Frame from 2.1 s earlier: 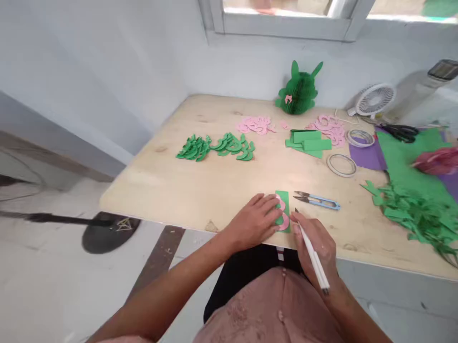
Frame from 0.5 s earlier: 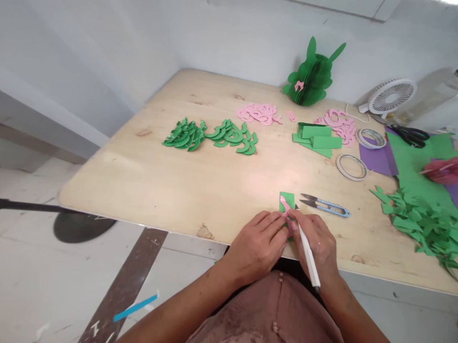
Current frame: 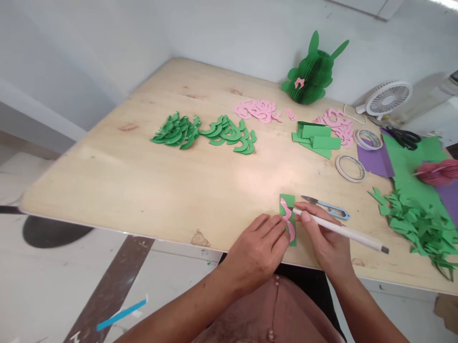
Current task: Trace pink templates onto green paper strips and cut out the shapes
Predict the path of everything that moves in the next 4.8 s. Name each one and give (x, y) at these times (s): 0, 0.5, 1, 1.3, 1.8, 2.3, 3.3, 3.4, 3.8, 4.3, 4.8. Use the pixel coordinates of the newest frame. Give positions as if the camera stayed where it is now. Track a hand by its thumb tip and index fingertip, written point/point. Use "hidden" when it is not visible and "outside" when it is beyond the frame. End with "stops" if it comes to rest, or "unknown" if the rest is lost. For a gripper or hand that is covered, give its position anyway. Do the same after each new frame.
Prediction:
white pen: (340, 230) (319, 219) (326, 217) (324, 219) (324, 218) (320, 219) (317, 219) (317, 219) (317, 220) (333, 218) (326, 215)
right hand: (302, 215)/(294, 208) (290, 209)/(286, 204) (295, 206)/(291, 200) (295, 208)/(290, 202) (296, 207)/(290, 202) (293, 209)/(288, 202) (292, 209)/(287, 202) (292, 209)/(287, 202) (292, 209)/(287, 202) (298, 207)/(295, 200) (289, 207)/(290, 208)

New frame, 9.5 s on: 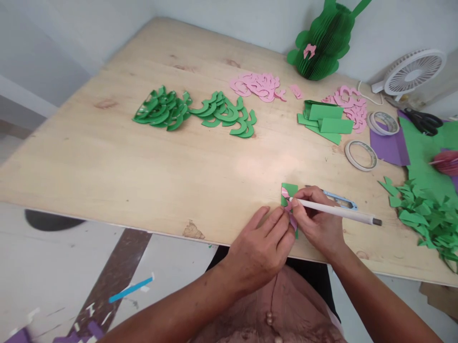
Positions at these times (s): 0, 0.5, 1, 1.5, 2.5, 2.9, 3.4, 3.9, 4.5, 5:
white pen: (333, 211) (335, 208) (332, 209) (330, 208) (324, 227) (320, 226) (318, 225) (322, 227) (341, 209) (338, 212)
right hand: (293, 201)/(296, 205) (294, 200)/(297, 203) (292, 200)/(294, 201) (290, 199)/(292, 200) (296, 202)/(288, 193) (296, 202)/(287, 194) (295, 202)/(287, 194) (294, 201)/(288, 194) (299, 203)/(299, 203) (296, 204)/(296, 209)

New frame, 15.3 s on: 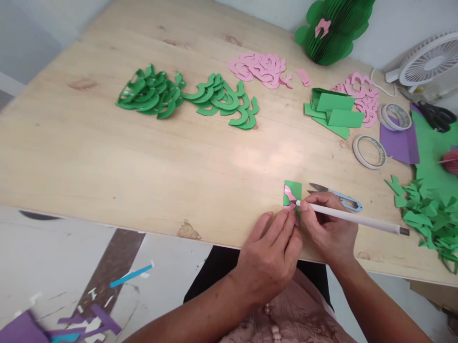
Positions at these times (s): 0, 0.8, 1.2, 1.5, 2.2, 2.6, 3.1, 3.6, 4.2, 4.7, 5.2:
white pen: (351, 217) (348, 216) (346, 216) (346, 216) (350, 218) (351, 217) (352, 216) (362, 219) (328, 228) stops
left hand: (294, 243)/(299, 229) (294, 243)/(299, 228) (295, 243)/(299, 227) (294, 244)/(299, 229) (294, 243)/(299, 228) (293, 243)/(299, 228) (294, 243)/(299, 229) (293, 242)/(301, 229) (296, 246)/(305, 234) (284, 237)/(298, 228) (275, 223)/(287, 217)
right hand: (303, 202)/(305, 207) (301, 201)/(303, 204) (300, 201)/(302, 204) (301, 202)/(302, 205) (303, 203)/(305, 207) (303, 203)/(306, 210) (304, 205)/(305, 211) (315, 201)/(311, 196) (306, 209)/(296, 200) (311, 211)/(299, 204) (310, 210)/(299, 203)

